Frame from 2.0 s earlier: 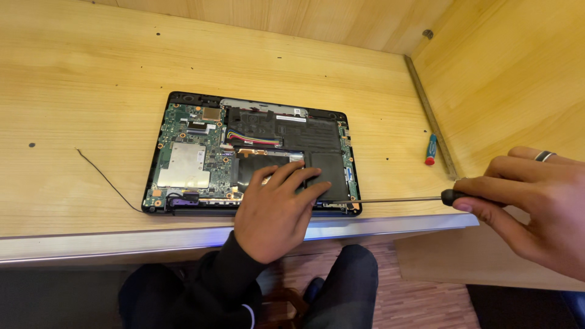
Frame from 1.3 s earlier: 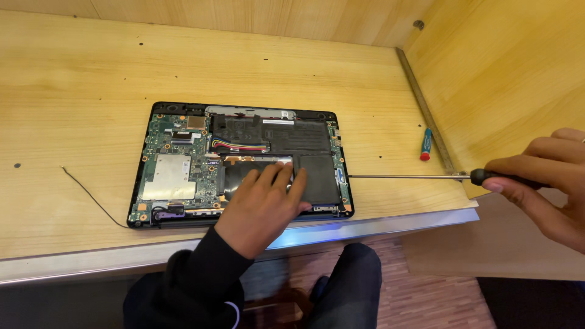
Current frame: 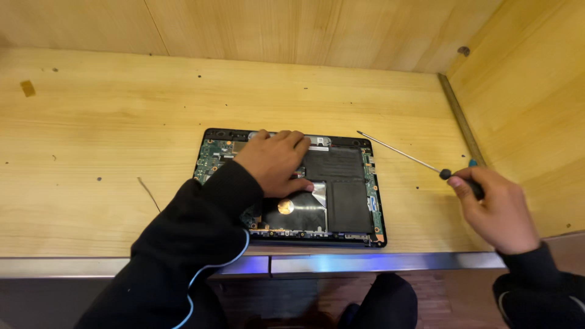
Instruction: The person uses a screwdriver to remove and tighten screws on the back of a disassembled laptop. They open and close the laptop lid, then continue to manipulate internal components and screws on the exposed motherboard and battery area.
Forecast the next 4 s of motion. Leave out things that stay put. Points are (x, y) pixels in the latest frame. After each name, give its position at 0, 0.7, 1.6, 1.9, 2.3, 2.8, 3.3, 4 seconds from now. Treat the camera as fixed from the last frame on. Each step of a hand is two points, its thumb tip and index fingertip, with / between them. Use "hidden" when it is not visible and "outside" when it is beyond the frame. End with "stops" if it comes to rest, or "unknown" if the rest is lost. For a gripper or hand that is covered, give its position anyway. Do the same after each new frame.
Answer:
long black-handled screwdriver: (445, 174) (428, 129) (370, 100) (332, 108) (329, 99) (325, 85) (323, 67) (307, 76)
left hand: (314, 186)/(304, 145) (317, 182)/(313, 140) (312, 181)/(313, 143) (341, 107)/(360, 97) (323, 107)/(334, 121) (323, 81)/(341, 81) (324, 75)/(341, 73) (338, 67)/(299, 81)
right hand: (452, 183)/(454, 180) (440, 128)/(439, 122) (391, 82)/(388, 93) (352, 80)/(329, 108) (338, 93)/(319, 102) (330, 63)/(322, 45) (325, 66)/(311, 44) (308, 45)/(346, 49)

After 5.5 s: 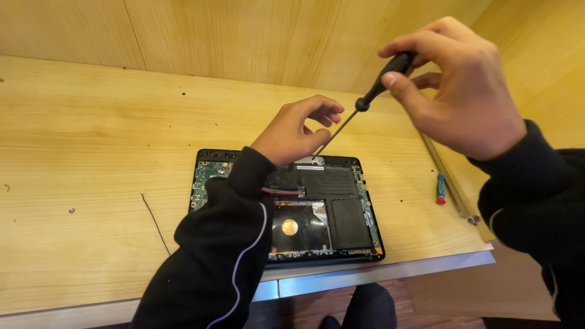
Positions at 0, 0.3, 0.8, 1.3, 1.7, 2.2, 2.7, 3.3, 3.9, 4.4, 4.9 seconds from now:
opened black laptop: (283, 207) (283, 207) (283, 207) (283, 207) (283, 207) (283, 207) (284, 208) (293, 213) (291, 215) (292, 215) (290, 210)
long black-handled screwdriver: (362, 105) (437, 85) outside outside (522, 289) (461, 223) (452, 208) (451, 204) (435, 157) (432, 160) (421, 171)
tiny black screw: hidden (334, 132) (360, 155) (383, 176) (399, 191) stops
left hand: (327, 132)/(341, 114) (325, 143)/(336, 131) (387, 171)/(391, 173) (394, 192)/(401, 192) (316, 165)/(318, 157) (321, 210)/(314, 175) (315, 203)/(305, 172) (366, 206)/(339, 168) (358, 204)/(323, 173) (351, 213)/(316, 162) (345, 192)/(310, 156)
right hand: (389, 75)/(381, 51) (494, 52)/(498, 29) outside outside outside/(563, 321) (492, 249)/(498, 249) (479, 233)/(485, 232) (482, 230)/(486, 225) (465, 177)/(469, 174) (463, 179)/(466, 175) (454, 184)/(457, 181)

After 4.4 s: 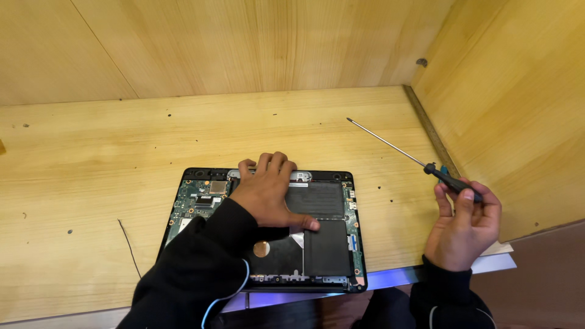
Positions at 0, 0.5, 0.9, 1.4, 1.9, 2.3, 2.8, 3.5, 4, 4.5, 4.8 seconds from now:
opened black laptop: (265, 228) (271, 209) (268, 185) (263, 206) (258, 240) (253, 216) (258, 202) (253, 186) (248, 186) (245, 185) (243, 187)
long black-handled screwdriver: (430, 168) (424, 181) (441, 211) (447, 231) (465, 205) (463, 185) (449, 197) (462, 249) (480, 264) (477, 256) (478, 256)
left hand: (319, 230)/(293, 173) (318, 207)/(288, 166) (325, 203)/(287, 159) (324, 209)/(287, 172) (303, 188)/(284, 178) (232, 143)/(220, 150) (223, 135)/(216, 154) (213, 148)/(213, 165) (210, 147)/(211, 166) (208, 145)/(207, 165) (207, 144)/(208, 165)
right hand: (468, 191)/(474, 187) (464, 197)/(469, 192) (482, 224)/(485, 221) (487, 239)/(491, 238) (512, 232)/(517, 227) (506, 215)/(511, 211) (487, 219)/(492, 215) (512, 260)/(511, 258) (532, 275)/(535, 277) (530, 273)/(530, 269) (531, 273)/(532, 268)

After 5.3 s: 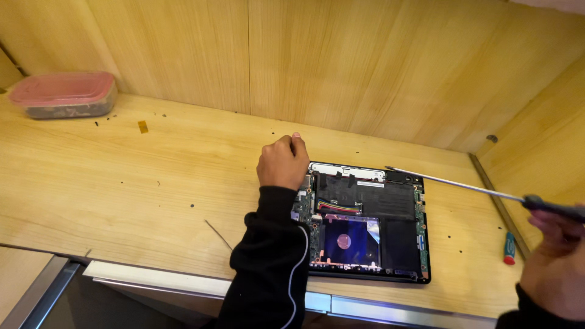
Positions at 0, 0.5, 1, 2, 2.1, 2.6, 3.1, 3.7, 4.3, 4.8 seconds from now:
opened black laptop: (346, 219) (348, 239) (350, 237) stops
long black-handled screwdriver: (531, 202) (408, 185) (375, 168) (349, 172) (350, 168) (346, 173) (329, 176) (331, 154) (343, 151) (340, 140)
left hand: (296, 136)/(295, 155) (304, 151)/(304, 148) (303, 169)/(319, 170) (316, 162)/(330, 153) (343, 172)/(352, 145) (344, 175)/(355, 174) (334, 171)/(336, 173) (338, 158)/(338, 143) (345, 153)/(345, 153) (342, 145)/(339, 139)
right hand: outside/(573, 204) (468, 172)/(475, 155) (416, 145)/(421, 126) (360, 145)/(377, 151) (358, 139)/(386, 145) (357, 171)/(338, 172) (352, 172)/(323, 155) (312, 154)/(376, 171) (338, 148)/(358, 123) (324, 134)/(375, 113)

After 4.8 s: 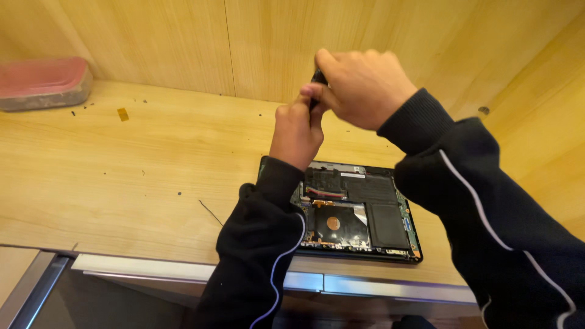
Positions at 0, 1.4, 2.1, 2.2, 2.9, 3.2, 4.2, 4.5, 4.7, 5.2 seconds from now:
opened black laptop: (334, 208) (334, 208) (334, 208) (334, 208) (334, 208) (334, 208) (331, 213) (324, 212) (314, 215) (339, 219)
long black-handled screwdriver: (315, 99) (320, 112) (313, 100) (316, 98) (312, 105) (311, 111) (335, 115) (343, 127) (379, 136) (402, 255)
left hand: (318, 105)/(315, 105) (337, 113)/(326, 104) (319, 107)/(331, 106) (319, 110)/(330, 104) (323, 116)/(326, 117) (302, 134)/(300, 116) (297, 165)/(286, 161) (296, 213)/(282, 163) (300, 214)/(249, 197) (323, 246)/(279, 250)
right hand: (303, 87)/(336, 74) (315, 90)/(340, 85) (329, 86)/(312, 74) (319, 94)/(326, 77) (305, 94)/(298, 63) (310, 91)/(318, 79) (355, 105)/(358, 104) (344, 120)/(372, 122) (386, 135)/(417, 137) (357, 286)/(393, 249)

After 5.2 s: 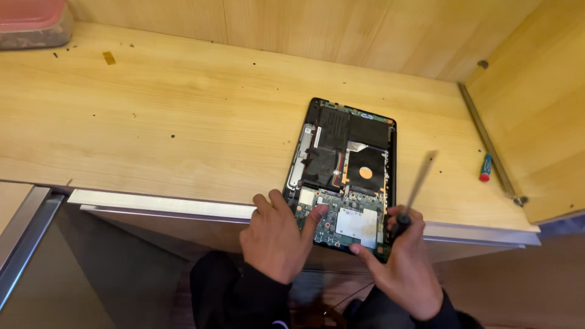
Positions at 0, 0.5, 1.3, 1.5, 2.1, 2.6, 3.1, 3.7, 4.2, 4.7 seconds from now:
opened black laptop: (341, 181) (344, 160) (324, 165) (332, 166) stops
long black-handled screwdriver: (403, 219) (424, 144) (449, 152) (513, 200) (475, 172) (463, 168) (450, 171) (445, 158) (417, 138) (440, 138)
left hand: (324, 206)/(277, 209) (396, 255)/(380, 249) (340, 203)/(304, 160) (367, 192)/(376, 171) (361, 193)/(381, 194) (362, 195)/(380, 195) (364, 194)/(380, 197) (441, 162)/(445, 179) (422, 149)/(427, 128) (435, 149)/(452, 134)
right hand: (355, 247)/(394, 213) (415, 185)/(429, 152) (457, 154)/(465, 160) (519, 208)/(541, 197) (488, 164)/(493, 168) (476, 160)/(487, 164) (477, 151)/(471, 169) (461, 150)/(469, 162) (441, 128)/(490, 108) (458, 117)/(462, 109)

